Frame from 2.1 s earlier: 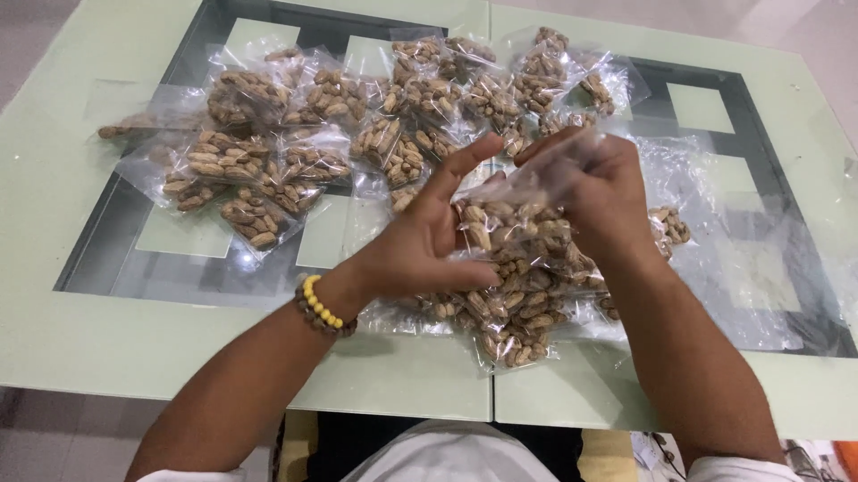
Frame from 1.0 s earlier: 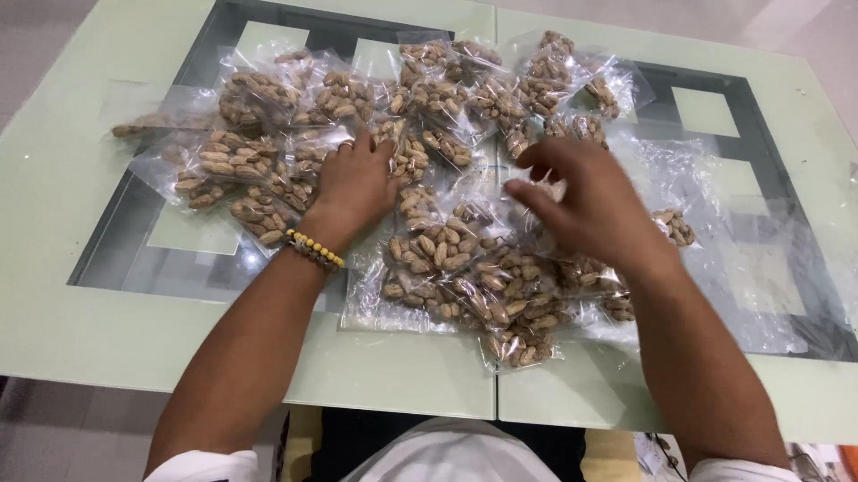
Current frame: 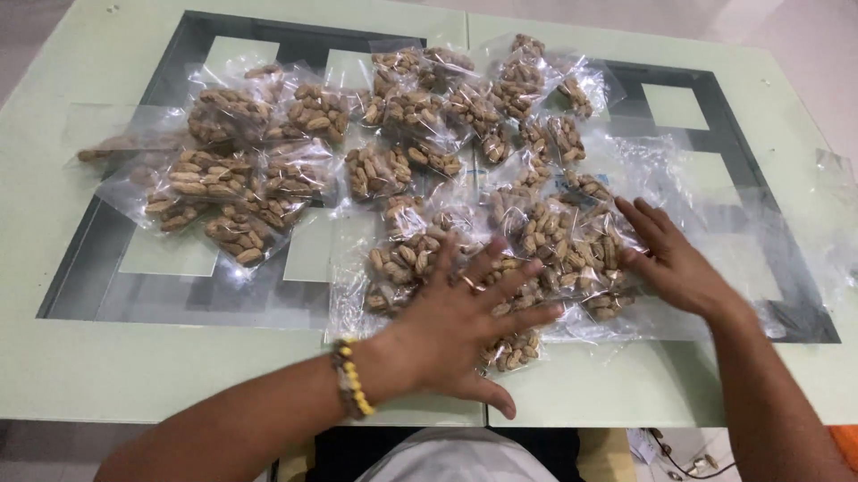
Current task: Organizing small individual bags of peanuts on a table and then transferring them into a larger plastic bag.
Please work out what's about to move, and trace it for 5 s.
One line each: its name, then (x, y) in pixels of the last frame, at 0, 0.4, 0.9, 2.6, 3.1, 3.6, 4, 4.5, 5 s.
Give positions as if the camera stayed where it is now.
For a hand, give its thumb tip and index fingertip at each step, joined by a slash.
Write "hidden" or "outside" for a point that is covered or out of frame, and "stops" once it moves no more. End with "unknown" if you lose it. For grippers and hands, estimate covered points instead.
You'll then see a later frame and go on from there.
large clear plastic bag with blue print: (630, 241) (630, 241) (630, 241) (660, 200) (654, 192) (641, 175) (621, 148) (608, 163) (631, 153)
small bag of peanuts: (406, 261) (317, 244) (196, 242) (160, 243) stops
small bag of peanuts: hidden hidden (203, 325) (183, 335) stops
small bag of peanuts: (509, 345) (473, 316) (432, 317) hidden hidden hidden hidden hidden hidden
small bag of peanuts: (563, 241) (436, 231) (340, 216) (257, 215) stops
small bag of peanuts: (208, 174) (208, 174) (150, 168) (144, 161) stops
left hand: (517, 416)/(559, 304) (442, 334)/(467, 268) (379, 348)/(366, 248) (386, 282)/(395, 258) (392, 272)/(397, 256) (514, 242)/(525, 192) (517, 168)/(528, 88) (612, 159)/(633, 117) (591, 132)/(616, 100)
right hand: (620, 247)/(619, 196) (475, 225)/(493, 183) (431, 186)/(435, 146) outside unknown

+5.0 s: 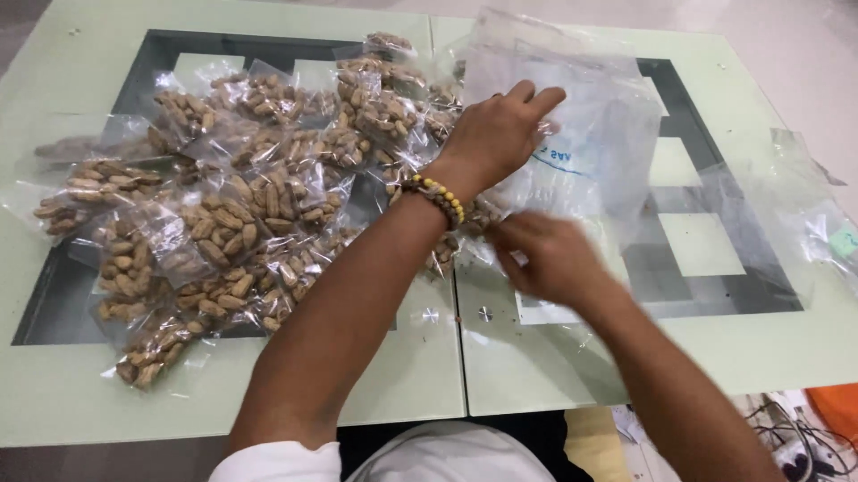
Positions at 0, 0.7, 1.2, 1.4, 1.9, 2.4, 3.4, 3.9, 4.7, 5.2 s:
large clear plastic bag with blue print: (570, 141) (554, 130) (550, 125) (551, 125) (548, 132) (548, 135) (549, 133) (547, 133) (598, 183) (604, 187)
small bag of peanuts: (442, 252) (442, 252) (442, 252) (442, 252) (481, 273) (554, 185) stops
left hand: (545, 123)/(566, 91) (510, 161)/(519, 105) (497, 143)/(514, 130) (500, 141)/(514, 129) (489, 139)/(505, 133) (497, 135)/(520, 115) (494, 148)/(508, 114) (462, 124)/(457, 79) (403, 130)/(394, 92) (432, 208)/(434, 200)
right hand: (505, 232)/(502, 232) (491, 270)/(474, 242) (550, 212)/(541, 182) (474, 286)/(467, 248) (506, 285)/(485, 261) (418, 237)/(420, 200) (521, 223)/(519, 216) (525, 233)/(539, 198) (665, 186)/(639, 157) (692, 182)/(690, 170)

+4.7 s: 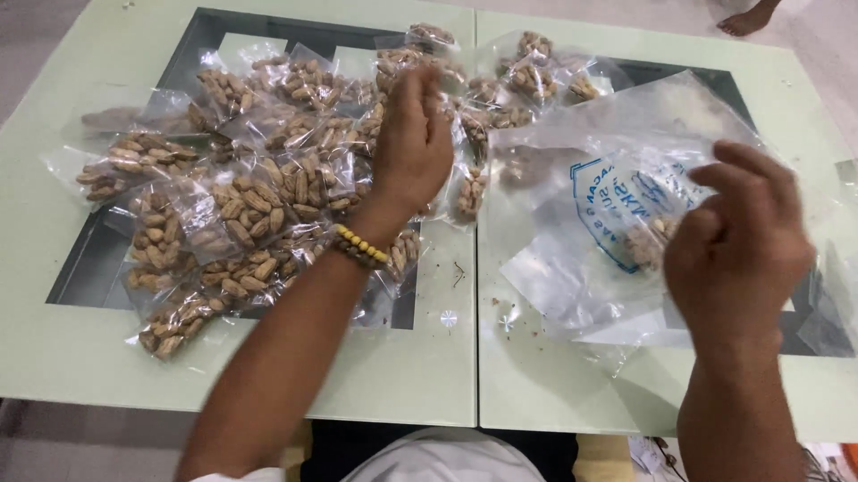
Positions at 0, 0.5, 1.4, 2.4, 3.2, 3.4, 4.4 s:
large clear plastic bag with blue print: (643, 201) (654, 205) (633, 213) (625, 210) (621, 211) stops
small bag of peanuts: (329, 261) (329, 261) (329, 261) (329, 261) (568, 246) (571, 226) (558, 241)
small bag of peanuts: hidden hidden hidden (315, 312) (315, 312) (315, 312) (464, 333)
left hand: (442, 129)/(437, 88) (464, 212)/(466, 203) (418, 270)/(392, 203) (494, 314)/(488, 262) (567, 287)/(576, 250) (551, 307)/(566, 244) (487, 396)/(493, 323)
right hand: (724, 212)/(697, 179) (755, 211)/(756, 197) (695, 219)/(685, 229) (679, 227)/(670, 239) (741, 295)/(722, 248) (577, 385)/(554, 363) (512, 342)/(519, 297)

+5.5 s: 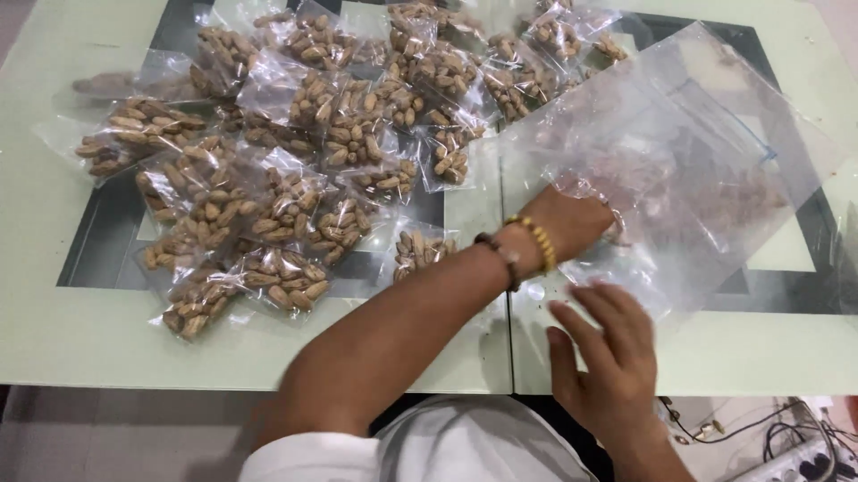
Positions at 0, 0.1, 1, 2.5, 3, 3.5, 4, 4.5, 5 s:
large clear plastic bag with blue print: (670, 167) (670, 167) (670, 167) (678, 173) (652, 183) (650, 168) (678, 167) (655, 156) (655, 156)
small bag of peanuts: (286, 277) (286, 277) (316, 314) (378, 287) (378, 287) (378, 287) (378, 287) (388, 303) (394, 312)
small bag of peanuts: (342, 224) (342, 224) (361, 244) (379, 244) (379, 244) (379, 244) (379, 244) (379, 244) (406, 242)
small bag of peanuts: (286, 208) (286, 208) (286, 208) (286, 208) (286, 208) (286, 208) (286, 208) (305, 229) (331, 256)
left hand: (598, 237)/(598, 231) (619, 252)/(595, 248) (348, 255)/(380, 219) (650, 212)/(657, 196) (684, 231)/(679, 161) (612, 166)/(616, 153) (570, 244)/(637, 226) (425, 322)/(419, 232) (423, 329)/(404, 249)
right hand: (551, 330)/(551, 308) (518, 340)/(511, 310) (579, 258)/(566, 206) (608, 341)/(590, 317) (629, 335)/(613, 325) (699, 271)/(733, 173) (618, 288)/(657, 210) (528, 376)/(531, 338) (507, 372)/(512, 339)

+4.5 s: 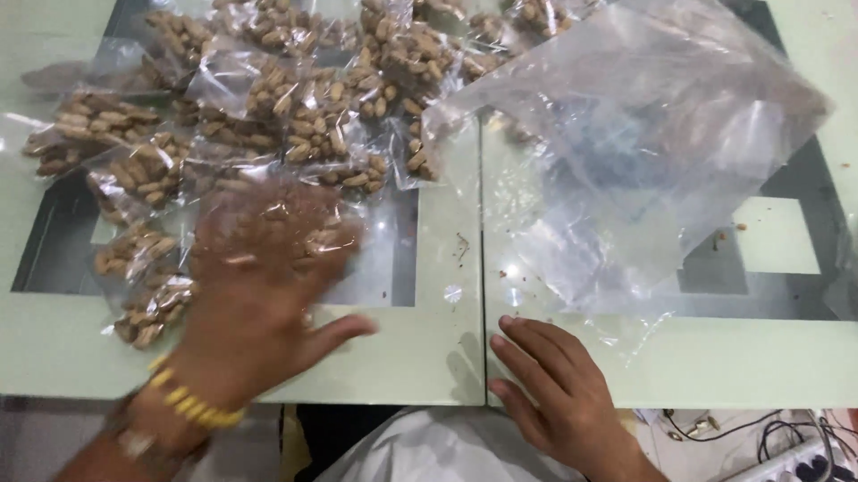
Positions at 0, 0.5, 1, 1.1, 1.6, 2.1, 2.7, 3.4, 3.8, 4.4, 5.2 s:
small bag of peanuts: (329, 309) (349, 314) (451, 275) (460, 273) (455, 285) (456, 347) (454, 381) (558, 198) (535, 180) hidden hidden
small bag of peanuts: (328, 238) (369, 237) (599, 168) (599, 168) (599, 168) (599, 168) (599, 168) hidden hidden hidden hidden
small bag of peanuts: (281, 235) (279, 259) (308, 281) stops
small bag of peanuts: hidden hidden (346, 197) (346, 197) (346, 197) (346, 197) (346, 197) (346, 197) (346, 197) (380, 175) (377, 249)
small bag of peanuts: (319, 131) (319, 131) (319, 131) (319, 131) (319, 131) (319, 131) (319, 131) (344, 157) (434, 238) (547, 169) hidden
left hand: (383, 324)/(370, 229) (390, 328)/(365, 244) (445, 358)/(431, 349) (484, 338)/(463, 329) (539, 227)/(495, 229) (459, 328)/(461, 281) (496, 190)/(483, 175) (363, 193)/(371, 159) (421, 253)/(435, 204) (399, 205)/(378, 142) (391, 273)/(388, 201)
right hand: (495, 380)/(498, 341) (476, 375)/(480, 341) (495, 381)/(495, 359) (499, 386)/(497, 364) (499, 387)/(497, 371) (498, 384)/(493, 370) (504, 394)/(494, 373) (536, 270)/(503, 221) (454, 301)/(488, 200) (553, 216)/(541, 188) (579, 208)/(551, 198)

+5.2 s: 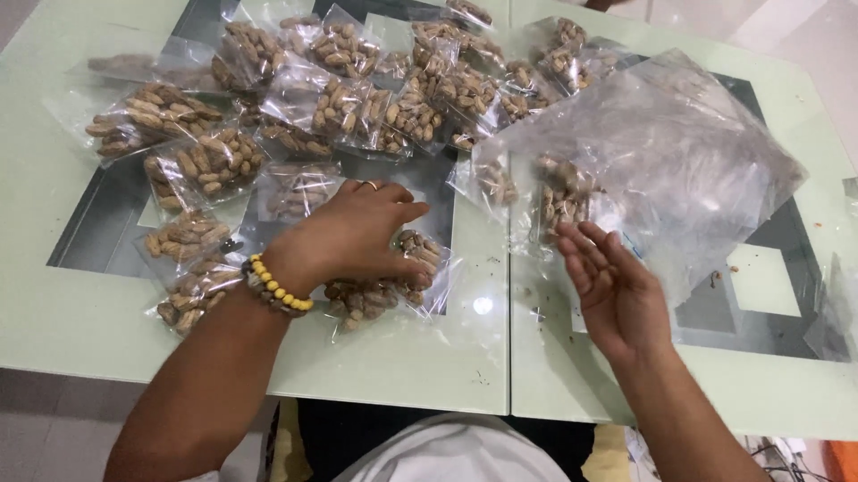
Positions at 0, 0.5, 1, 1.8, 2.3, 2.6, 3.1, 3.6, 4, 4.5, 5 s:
small bag of peanuts: (200, 295) (200, 295) (200, 295) (200, 295) (200, 295) (200, 295) (200, 295) (200, 295) (220, 275) (447, 306) (574, 237)
small bag of peanuts: (186, 237) (186, 237) (186, 237) (186, 237) (186, 237) (186, 237) (186, 237) (186, 237) (204, 235) (309, 280) (403, 319)
small bag of peanuts: (300, 190) (300, 190) (303, 189) (308, 189) (455, 282) (575, 211) hidden hidden hidden hidden hidden
small bag of peanuts: (418, 257) (475, 278) (585, 207) hidden hidden hidden hidden hidden hidden hidden hidden
small bag of peanuts: (495, 182) (495, 182) (495, 182) (495, 182) (495, 182) (495, 182) (493, 187) (483, 329) (601, 222) (601, 222) hidden
left hand: (429, 281)/(427, 214) (471, 297)/(475, 249) (370, 173)/(363, 174) (328, 213)/(304, 164) (449, 318)/(458, 234) (435, 199)/(428, 162) (447, 199)/(471, 190) (434, 272)/(427, 258) (257, 276)/(204, 217) (444, 333)/(432, 269) (433, 334)/(410, 277)
right hand: (605, 236)/(575, 226) (478, 286)/(483, 282) (430, 303)/(429, 273) (601, 245)/(580, 239) (478, 293)/(474, 298) (615, 250)/(567, 239) (491, 301)/(486, 278) (504, 302)/(503, 323) (547, 337)/(523, 329) (437, 343)/(444, 267) (569, 269)/(588, 233)

